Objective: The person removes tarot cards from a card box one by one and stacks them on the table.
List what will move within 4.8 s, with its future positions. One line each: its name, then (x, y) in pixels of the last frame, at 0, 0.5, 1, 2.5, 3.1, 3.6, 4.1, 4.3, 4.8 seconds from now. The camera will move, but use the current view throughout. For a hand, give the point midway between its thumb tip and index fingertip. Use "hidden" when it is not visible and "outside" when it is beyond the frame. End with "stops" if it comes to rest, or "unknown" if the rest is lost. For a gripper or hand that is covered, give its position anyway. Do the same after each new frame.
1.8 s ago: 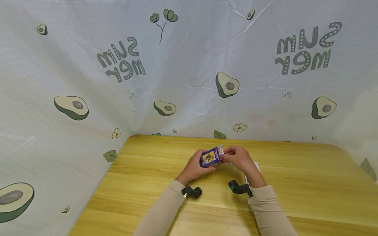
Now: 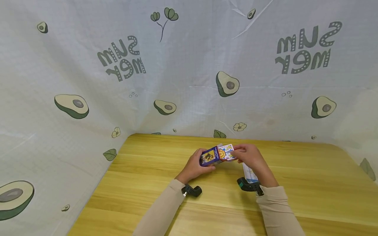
tarot card with orange wheel on blue: (226, 152) (227, 152) (229, 151) (246, 151) (254, 160) (254, 165) (257, 168) stops
right hand: (239, 151) (244, 150) (248, 148) (266, 147) (267, 148) (266, 153) (264, 157) (263, 158) (263, 161)

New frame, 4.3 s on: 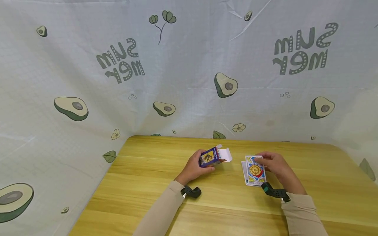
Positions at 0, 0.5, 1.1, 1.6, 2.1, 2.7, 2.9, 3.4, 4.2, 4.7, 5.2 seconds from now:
right hand: (262, 159) (262, 161) (261, 162) (260, 163) (260, 165) (260, 163) (258, 162) (252, 164) stops

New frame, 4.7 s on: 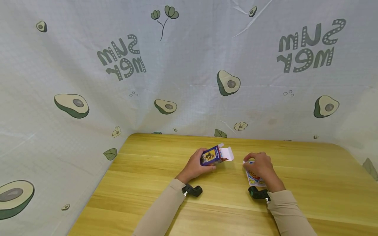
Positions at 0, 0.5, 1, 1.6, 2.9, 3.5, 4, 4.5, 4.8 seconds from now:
right hand: (252, 164) (253, 164) (253, 164) (253, 163) (258, 171) (257, 170) (253, 161) (245, 149) (240, 147)

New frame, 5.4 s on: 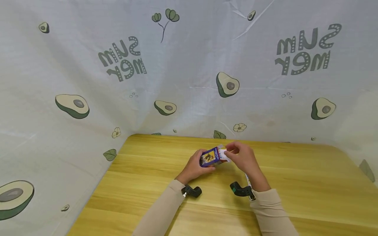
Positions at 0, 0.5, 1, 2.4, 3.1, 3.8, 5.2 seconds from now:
tarot card with figure in oval wreath: hidden hidden (221, 152) (224, 153) (228, 153) (237, 149) (255, 164)
right hand: (233, 150) (231, 154) (230, 156) (234, 155) (243, 152) (257, 150) (269, 154)

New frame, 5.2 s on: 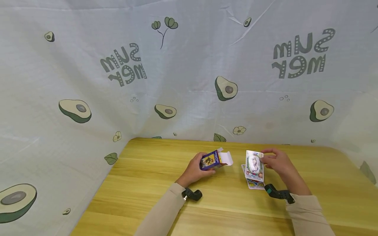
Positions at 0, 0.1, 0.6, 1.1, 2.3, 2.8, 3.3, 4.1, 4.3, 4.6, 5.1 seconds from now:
tarot card with figure in oval wreath: (255, 166) (254, 167) (253, 170) (254, 170) (254, 171) (253, 172) (254, 174) (255, 179) (258, 179) stops
right hand: (268, 156) (268, 157) (267, 160) (267, 162) (267, 166) (266, 167) (265, 167) (265, 167) (266, 167) (266, 166) (260, 157)

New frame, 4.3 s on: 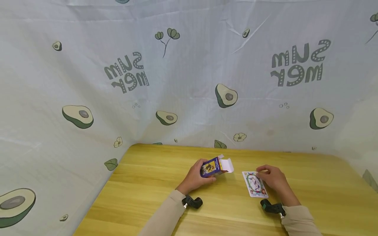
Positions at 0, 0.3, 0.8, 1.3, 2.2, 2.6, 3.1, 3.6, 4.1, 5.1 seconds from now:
right hand: (266, 174) (266, 172) (261, 163) (250, 157) (235, 160) (234, 162) (231, 165) (231, 167) (231, 167) (236, 165)

